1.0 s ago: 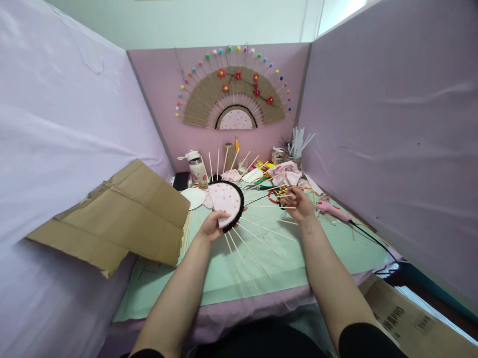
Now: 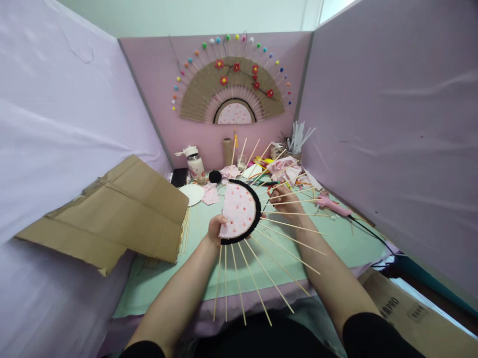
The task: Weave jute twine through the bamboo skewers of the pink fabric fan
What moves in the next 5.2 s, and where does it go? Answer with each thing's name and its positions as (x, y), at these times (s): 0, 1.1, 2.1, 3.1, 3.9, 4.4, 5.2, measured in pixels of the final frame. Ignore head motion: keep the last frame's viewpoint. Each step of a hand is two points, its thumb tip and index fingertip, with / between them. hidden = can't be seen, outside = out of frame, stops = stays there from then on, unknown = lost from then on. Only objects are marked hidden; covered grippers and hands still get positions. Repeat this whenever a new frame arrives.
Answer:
pink fabric fan with bamboo skewers: (240, 211) (228, 203) (238, 210) (235, 215) (233, 213) (245, 225) (236, 217)
black yarn strand: (266, 204) (266, 195) (264, 203) (258, 192) (265, 192) (263, 198) (267, 191)
left hand: (228, 222)/(248, 204) (222, 211)/(234, 196) (228, 221)/(245, 205) (225, 218)/(240, 199) (224, 216)/(240, 200) (234, 229)/(252, 214) (227, 218)/(242, 200)
right hand: (274, 186)/(281, 190) (301, 182)/(304, 182) (281, 181)/(285, 178) (269, 180)/(273, 178) (285, 176)/(289, 174) (263, 183)/(267, 180) (287, 174)/(289, 174)

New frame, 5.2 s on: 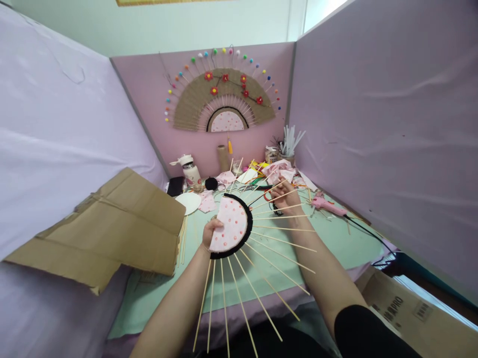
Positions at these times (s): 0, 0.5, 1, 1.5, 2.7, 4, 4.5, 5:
pink fabric fan with bamboo skewers: (232, 225) (234, 226) (242, 233) (239, 232) (240, 234) (237, 227) (240, 229) (236, 225)
black yarn strand: (261, 196) (266, 199) (255, 202) (257, 204) (266, 201) (249, 200) (253, 203) (252, 206)
left hand: (223, 226)/(237, 206) (225, 227)/(238, 208) (229, 235)/(249, 221) (225, 218)/(238, 213) (231, 227)/(246, 216) (230, 219)/(239, 211) (235, 220)/(244, 215) (231, 214)/(235, 212)
right hand: (280, 178)/(282, 178) (292, 177)/(295, 177) (256, 190)/(259, 186) (256, 190)/(259, 187) (293, 176)/(296, 173) (250, 199)/(248, 193) (250, 198)/(244, 205) (248, 210)/(244, 206)

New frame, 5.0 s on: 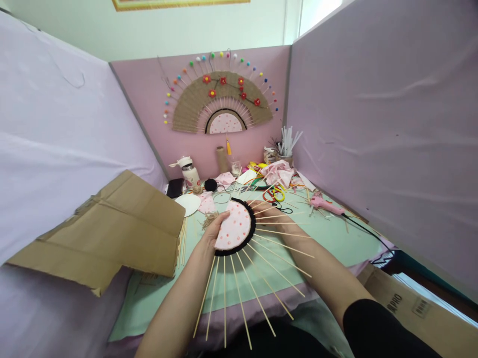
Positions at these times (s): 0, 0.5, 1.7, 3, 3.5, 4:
pink fabric fan with bamboo skewers: (235, 226) (246, 233) (243, 240) (247, 247) stops
black yarn strand: (251, 206) hidden hidden (255, 200) (254, 196) (242, 211)
left hand: (231, 214)/(235, 212) (240, 220)/(247, 220) (242, 213)/(239, 215) (247, 224)/(250, 213) stops

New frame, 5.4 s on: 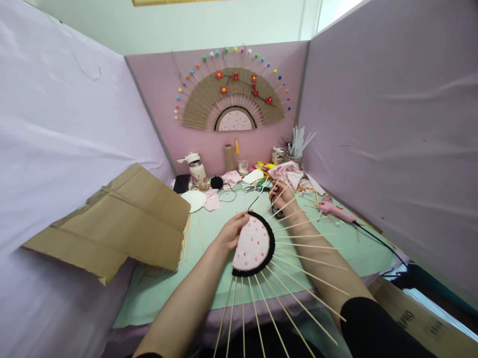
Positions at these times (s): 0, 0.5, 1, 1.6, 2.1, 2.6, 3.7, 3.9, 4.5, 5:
pink fabric fan with bamboo skewers: (254, 244) (241, 229) (238, 230) (243, 233) (244, 238) (242, 238) (242, 235) (242, 234) (247, 244) (239, 237)
black yarn strand: (256, 200) (253, 193) (263, 192) (247, 202) (248, 201) (249, 200) (250, 201) (246, 206) stops
left hand: (251, 217)/(252, 212) (232, 206)/(228, 200) (229, 205)/(224, 200) (237, 208)/(232, 201) (239, 213)/(240, 205) (236, 212)/(237, 207) (234, 211)/(233, 209) (233, 210)/(234, 202) (244, 221)/(246, 211) (234, 213)/(236, 201)
right hand: (274, 182)/(278, 180) (279, 182)/(284, 184) (298, 181)/(301, 178) (245, 204)/(245, 204) unknown

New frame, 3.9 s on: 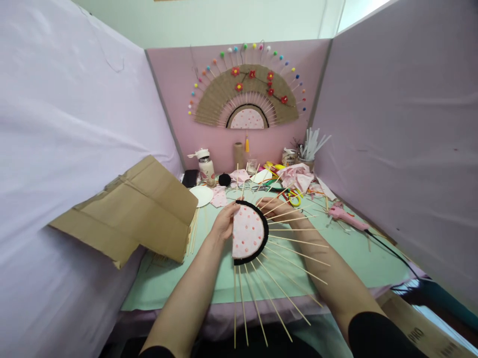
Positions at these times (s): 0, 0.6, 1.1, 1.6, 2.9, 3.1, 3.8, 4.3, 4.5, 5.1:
pink fabric fan with bamboo skewers: (249, 232) (253, 242) (246, 234) (246, 233) (243, 232) (244, 235) (242, 232) (241, 233) (242, 234) (237, 225)
black yarn strand: (254, 204) (254, 208) (256, 206) hidden (259, 207) (259, 215) (260, 213) (264, 197) (267, 197) (260, 199)
left hand: (242, 207)/(243, 199) (253, 219)/(254, 209) (243, 210)/(245, 198) (242, 209)/(242, 196) (237, 209)/(241, 200) (238, 210)/(246, 203) (236, 208)/(242, 199) (235, 209)/(241, 198) (236, 210)/(243, 201) (229, 203)/(233, 194)
right hand: (258, 205)/(258, 207) (258, 217)/(260, 216) (263, 213)/(263, 216) unknown

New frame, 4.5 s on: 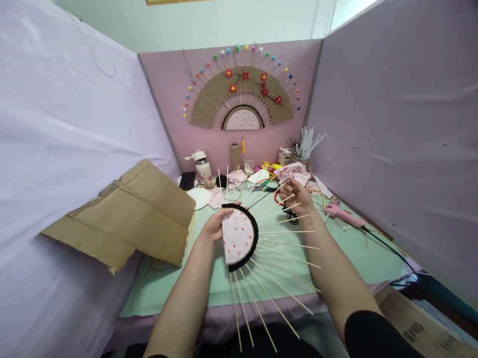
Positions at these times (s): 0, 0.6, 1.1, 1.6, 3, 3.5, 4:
pink fabric fan with bamboo skewers: (240, 236) (235, 227) (235, 226) (234, 226) (232, 222) (237, 214) (239, 212)
black yarn strand: (264, 197) (257, 199) (256, 216) (256, 212) (254, 208) (256, 207) (258, 206)
left hand: (233, 211)/(240, 202) (225, 204)/(230, 195) (223, 205)/(229, 194) (218, 207)/(227, 194) (217, 205)/(223, 199) (225, 203)/(232, 202) (234, 207)/(234, 202)
right hand: (289, 178)/(290, 184) (277, 188)/(281, 192) (261, 207)/(263, 206) (267, 201)/(269, 202) (258, 208)/(264, 209) unknown

